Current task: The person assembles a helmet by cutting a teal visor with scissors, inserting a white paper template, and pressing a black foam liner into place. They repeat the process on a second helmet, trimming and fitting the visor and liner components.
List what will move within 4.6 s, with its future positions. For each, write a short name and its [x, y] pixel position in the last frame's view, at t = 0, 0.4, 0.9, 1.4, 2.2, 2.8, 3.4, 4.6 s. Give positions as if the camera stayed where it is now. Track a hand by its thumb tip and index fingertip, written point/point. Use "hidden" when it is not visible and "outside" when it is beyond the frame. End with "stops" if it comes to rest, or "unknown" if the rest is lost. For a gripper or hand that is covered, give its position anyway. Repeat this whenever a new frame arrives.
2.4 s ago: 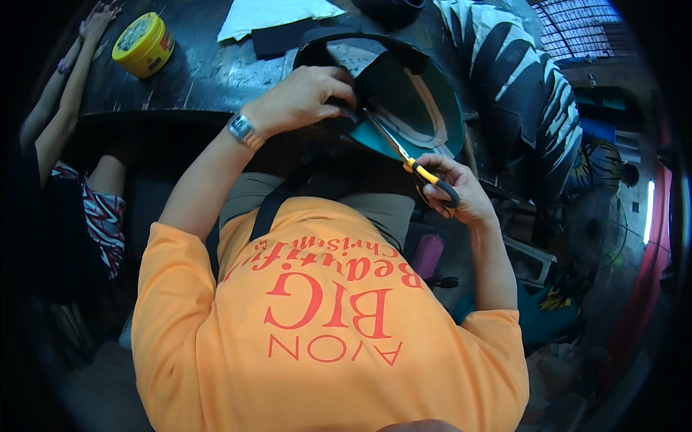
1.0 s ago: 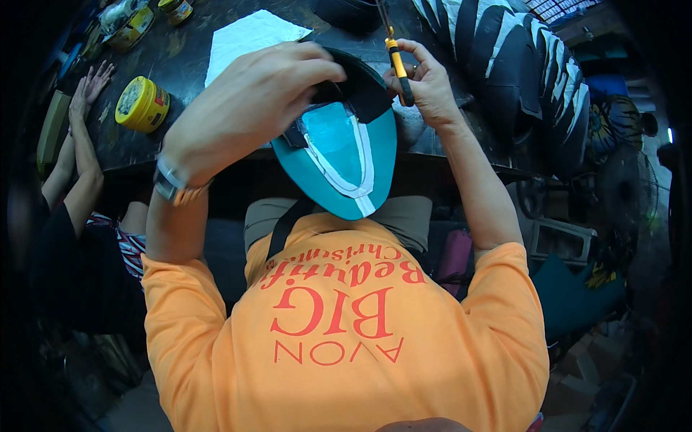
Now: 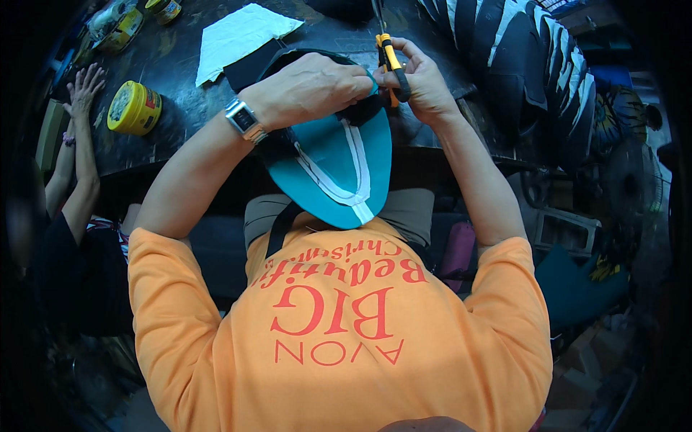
yellow-and-black scissors: [386, 48] [378, 61] [385, 59] [389, 59] [423, 138] [419, 142] [470, 126] [419, 48]
black fabric shell with teal lining: [330, 140] [331, 144] [343, 133] [354, 129] [358, 126] [360, 124] [357, 122] [383, 112]
left hand: [352, 96]/[350, 91] [357, 102]/[364, 91] [363, 109]/[375, 91] [366, 104]/[369, 94] [371, 85]/[380, 76] [380, 83]/[387, 75] [379, 90]/[386, 83] [230, 52]/[231, 53]
right hand: [371, 77]/[380, 44] [372, 91]/[375, 58] [381, 84]/[385, 56] [388, 84]/[396, 53] [437, 170]/[442, 133] [423, 174]/[432, 139] [464, 157]/[478, 115] [409, 16]/[399, 2]

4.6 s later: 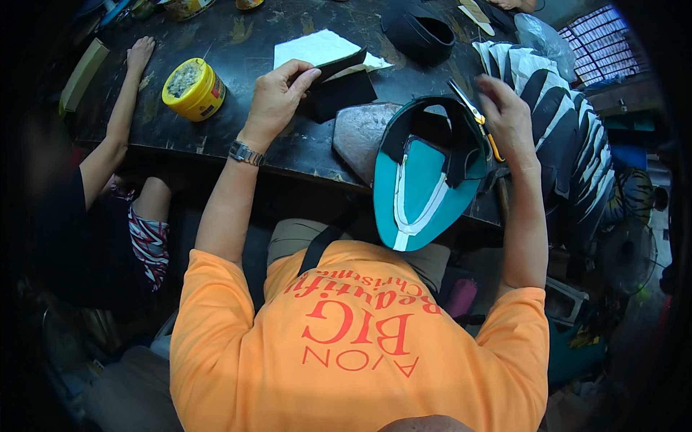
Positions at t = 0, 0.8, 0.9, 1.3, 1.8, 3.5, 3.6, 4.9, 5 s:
black fabric shell with teal lining: [429, 167] [429, 167] [429, 167] [429, 167] [429, 167] [429, 167] [429, 167] [428, 144] [428, 145]
white sheet with black foam strip: [328, 58] [275, 70] [294, 97] [421, 233] [405, 199] [421, 208] [421, 207] [416, 205] [415, 205]
left hand: [316, 72]/[314, 72] [153, 42]/[166, 17] [169, 60]/[188, 36] [429, 236]/[444, 202] [394, 162]/[386, 149] [405, 173]/[408, 165] [404, 173]/[408, 165] [405, 167]/[406, 158] [405, 167]/[405, 158]
right hand: [485, 96]/[479, 78] [325, 111]/[327, 80] [381, 91]/[383, 53] [433, 229]/[425, 196] [447, 196]/[446, 176] [462, 195]/[456, 182] stops

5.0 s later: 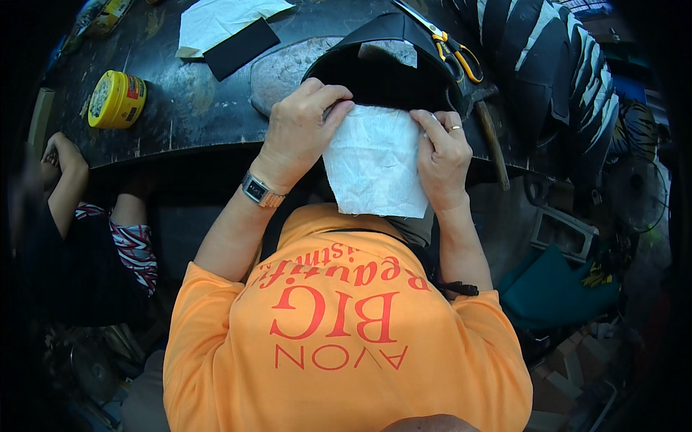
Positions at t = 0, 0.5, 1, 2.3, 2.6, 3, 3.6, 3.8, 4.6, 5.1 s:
black fabric shell with teal lining: [384, 76] [389, 77] [394, 71] [323, 53] [261, 121] [289, 48] [336, 70] [334, 74] [342, 75] [343, 74]
white sheet with black foam strip: [374, 148] [375, 148] [392, 153] [342, 150] [188, 172] [326, 143] [351, 154] [353, 155] [364, 157] [360, 156]
left hand: [348, 106]/[347, 95] [347, 108]/[351, 94] [383, 130]/[387, 110] [354, 104]/[363, 73] [207, 124]/[251, 81] [318, 123]/[323, 72] [371, 136]/[372, 99] [368, 144]/[378, 115] [373, 146]/[389, 117] [377, 145]/[394, 109]
right hand: [425, 129]/[417, 113] [425, 129]/[416, 114] [433, 128]/[449, 96] [358, 187]/[370, 82] [311, 203]/[279, 141] [355, 169]/[339, 131] [420, 109]/[400, 84] [419, 106]/[389, 85] [416, 103]/[415, 91] [418, 130]/[422, 105]

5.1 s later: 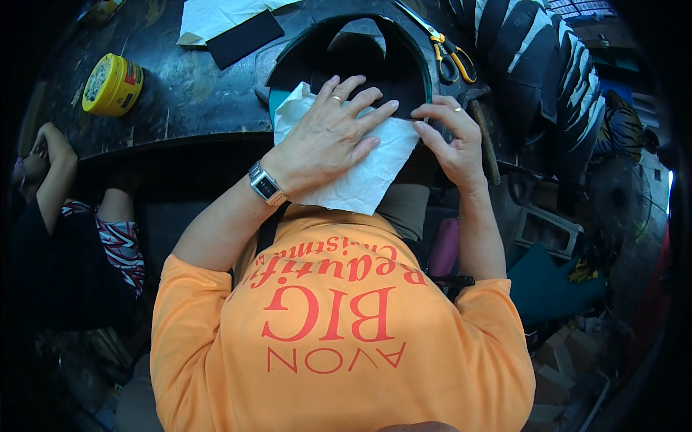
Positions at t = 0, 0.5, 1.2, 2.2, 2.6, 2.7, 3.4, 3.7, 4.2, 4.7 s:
black fabric shell with teal lining: [351, 67] [386, 68] [378, 68] [377, 69] [378, 71] [378, 72] [350, 68] [350, 68] [361, 56] [371, 59]
white sheet with black foam strip: [359, 149] [400, 142] [418, 121] [421, 120] [422, 122] [423, 123] [390, 116] [398, 111] [384, 119] [411, 108]
wooden-handled hammer: [481, 121] [481, 121] [481, 121] [481, 121] [481, 121] [481, 121] [481, 121] [481, 121] [474, 109] [523, 91]
left hand: [375, 139]/[394, 105] [359, 119]/[360, 85] [360, 118]/[349, 115] [338, 95]/[329, 94] [343, 89]/[334, 87] [344, 100]/[336, 95] [318, 144]/[324, 106] [311, 149]/[320, 116] [344, 21]/outside [347, 36]/[354, 2]
right hand: [416, 125]/[421, 101] [451, 88]/[461, 43] [355, 148]/[373, 109] [351, 142]/[353, 123] [333, 171]/[330, 126] [333, 174]/[329, 129] [338, 161]/[343, 113] [327, 150]/[332, 101] [475, 128]/[478, 106] [495, 124]/[513, 95]

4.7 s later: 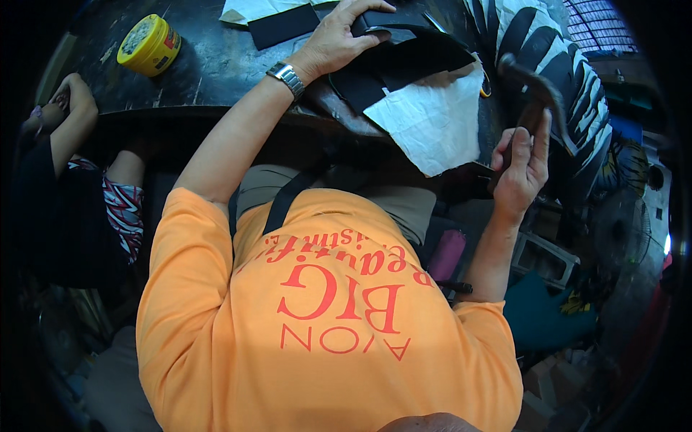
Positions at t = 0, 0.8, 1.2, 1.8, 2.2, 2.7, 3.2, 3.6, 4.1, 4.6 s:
black fabric shell with teal lining: [398, 63] [412, 62] [405, 62] [390, 76] [401, 79] [390, 80] [388, 90] stops
white sheet with black foam strip: [429, 113] [448, 100] [449, 97] [406, 137] [402, 141] [391, 146] [390, 150] [385, 153] [384, 158] [383, 160]
wooden-handled hammer: [533, 108] [390, 85] [416, 108] [446, 109] [412, 88] [420, 75] [458, 108] [424, 95] [407, 98] [400, 129]
left hand: [379, 39]/[390, 9] [372, 35]/[383, 11] [379, 38]/[390, 18] [400, 46]/[392, 34] [430, 38]/[409, 33] [431, 34]/[405, 33] [438, 49]/[409, 36] [451, 59]/[427, 42] [431, 52]/[419, 40] [424, 53]/[405, 43]
right hand: [505, 135]/[524, 110] [390, 106]/[393, 84] [413, 127]/[419, 102] [441, 141]/[446, 110] [412, 114]/[417, 90] [420, 93]/[426, 67] [447, 137]/[450, 114] [427, 120]/[432, 98] [399, 123]/[404, 96] [409, 153]/[410, 117]

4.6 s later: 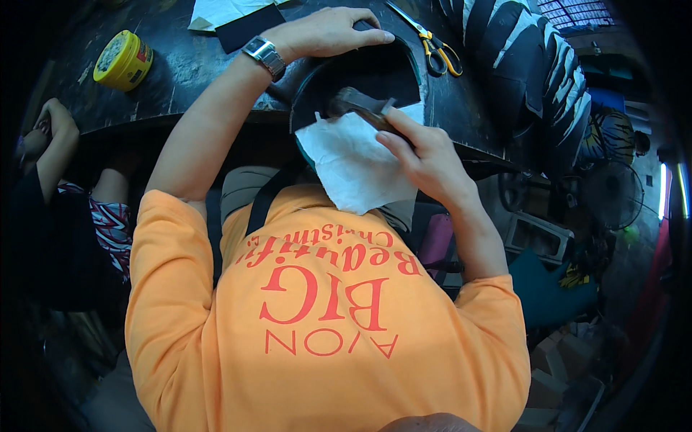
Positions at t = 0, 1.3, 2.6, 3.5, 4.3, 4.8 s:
black fabric shell with teal lining: [359, 78] [345, 83] [361, 67] [367, 67] [363, 70] [372, 57]
white sheet with black foam strip: [359, 149] [334, 150] [383, 126] [387, 124] [375, 131] [374, 17]
wooden-handled hammer: [371, 113] [463, 115] [374, 71] [424, 94] [372, 71] [477, 113]
left hand: [388, 38]/[370, 31] [399, 40]/[369, 29] [361, 12]/[364, 13] [373, 27]/[368, 24] [369, 16]/[368, 8] [403, 114]/[436, 117]
right hand: [383, 137]/[380, 102] [438, 146]/[446, 120] [376, 88]/[380, 62] [421, 117]/[426, 95] [378, 94]/[379, 72] [473, 130]/[485, 118]

